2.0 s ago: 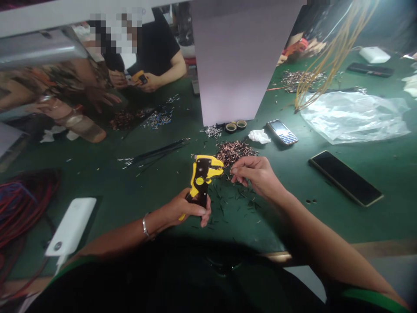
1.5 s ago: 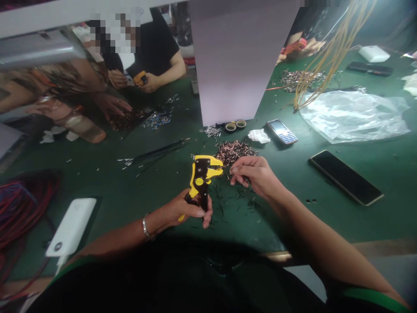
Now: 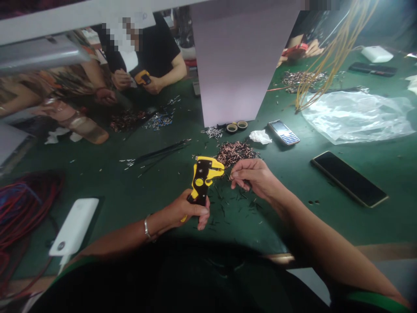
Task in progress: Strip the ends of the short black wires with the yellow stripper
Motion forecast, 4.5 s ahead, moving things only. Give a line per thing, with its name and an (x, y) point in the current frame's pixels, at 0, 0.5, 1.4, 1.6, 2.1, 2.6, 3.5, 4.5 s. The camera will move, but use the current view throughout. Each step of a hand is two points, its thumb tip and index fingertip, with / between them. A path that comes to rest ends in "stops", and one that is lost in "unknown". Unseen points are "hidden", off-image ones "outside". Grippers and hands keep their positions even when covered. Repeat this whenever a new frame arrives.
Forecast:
left hand: (209, 213)/(205, 212) (208, 212)/(201, 211) (207, 213)/(206, 210) (207, 213)/(206, 211) (208, 211)/(202, 210) (209, 209)/(198, 211) (205, 198)/(197, 198) (198, 188)/(192, 190)

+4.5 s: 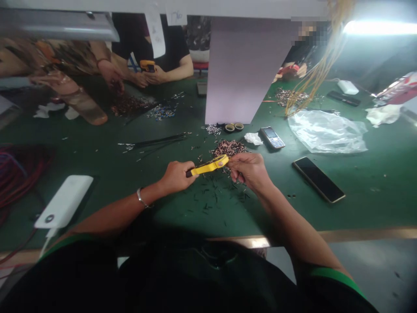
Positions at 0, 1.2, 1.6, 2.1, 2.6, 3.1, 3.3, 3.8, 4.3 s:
yellow and black wire stripper: (207, 167) (204, 164) (194, 152) (189, 145) (186, 146) (187, 145) (187, 145) (191, 149) (172, 135)
left hand: (197, 175)/(191, 176) (200, 179)/(194, 180) (196, 170)/(190, 171) (192, 165)/(186, 167) (191, 164)/(185, 166) (192, 165)/(186, 166) (193, 166)/(187, 166) (193, 176)/(198, 171) (182, 157)/(186, 152)
right hand: (228, 164)/(230, 166) (245, 202)/(248, 185) (191, 207)/(190, 187) (203, 181)/(204, 167) (214, 166)/(215, 155) (221, 162)/(221, 152) (232, 166)/(233, 155) (208, 164)/(205, 169) (212, 157)/(210, 158)

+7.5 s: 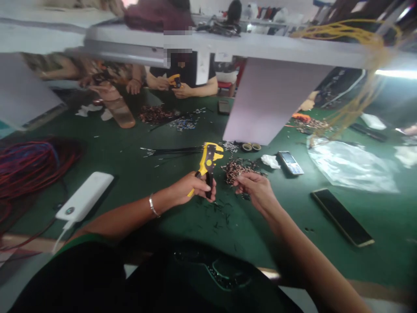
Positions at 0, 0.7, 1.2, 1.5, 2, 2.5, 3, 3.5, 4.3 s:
yellow and black wire stripper: (208, 164) (219, 171) (220, 172) (221, 174) (219, 176) (220, 179) (214, 167) stops
short black wire: (235, 178) (234, 187) (232, 192) (234, 193) (231, 199) (230, 203) (241, 187) (236, 188) (234, 193)
left hand: (209, 191)/(215, 186) (215, 196)/(227, 195) (216, 196)/(227, 199) (215, 199)/(226, 203) (213, 201)/(224, 205) (212, 205)/(222, 205) (206, 193)/(216, 193) (205, 189)/(214, 192) (206, 189)/(219, 190)
right hand: (237, 178)/(239, 181) (237, 187)/(237, 186) (237, 189)/(238, 190) (238, 190)/(238, 193) (234, 200)/(232, 198) (230, 205)/(231, 207) (243, 189)/(242, 189) (239, 192)/(235, 191) (237, 196)/(232, 198)

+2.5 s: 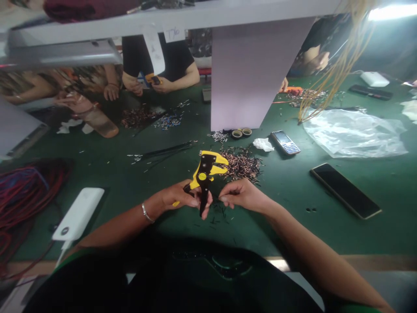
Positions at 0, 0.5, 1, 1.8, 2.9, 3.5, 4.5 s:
yellow and black wire stripper: (203, 177) (194, 166) (193, 163) (193, 164) (202, 176) (205, 181) (205, 181)
short black wire: (220, 199) (228, 181) (223, 182) (222, 189) (237, 172) (232, 173) (231, 174)
left hand: (196, 206)/(210, 204) (188, 195)/(201, 192) (186, 191)/(197, 192) (189, 191)/(205, 189) (190, 208)/(214, 196) (195, 215)/(214, 203) (199, 214)/(209, 206)
right hand: (219, 201)/(221, 203) (230, 183)/(230, 183) (226, 186)/(223, 186) (226, 191)/(220, 194) (241, 174)/(242, 173) (237, 176)/(238, 175) (236, 177)/(236, 176)

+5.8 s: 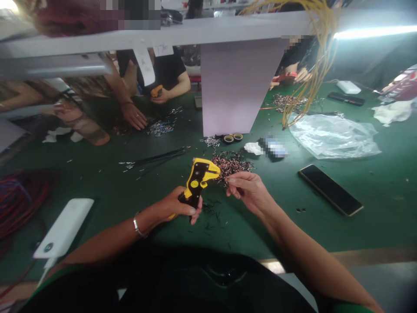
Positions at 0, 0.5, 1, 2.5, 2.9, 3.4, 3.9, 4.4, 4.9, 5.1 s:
left hand: (196, 214)/(200, 209) (197, 216)/(202, 209) (199, 213)/(200, 209) (199, 213)/(203, 206) (199, 213)/(201, 207) (200, 214)/(202, 208) (201, 212)/(200, 209) (202, 211)/(197, 209) (202, 209)/(193, 208) (202, 206)/(193, 206)

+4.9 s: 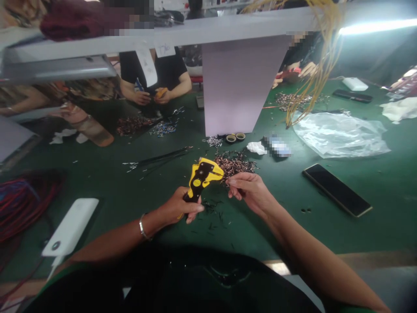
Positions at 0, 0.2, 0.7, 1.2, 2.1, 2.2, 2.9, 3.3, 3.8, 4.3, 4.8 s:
left hand: (204, 209)/(194, 208) (203, 206)/(195, 206) (199, 217)/(210, 205) (191, 200)/(209, 198) (197, 216)/(209, 203) (196, 216)/(209, 203) (196, 215)/(207, 204) (201, 214)/(206, 206) (202, 215)/(205, 208) (202, 214)/(203, 208) (204, 210)/(197, 207)

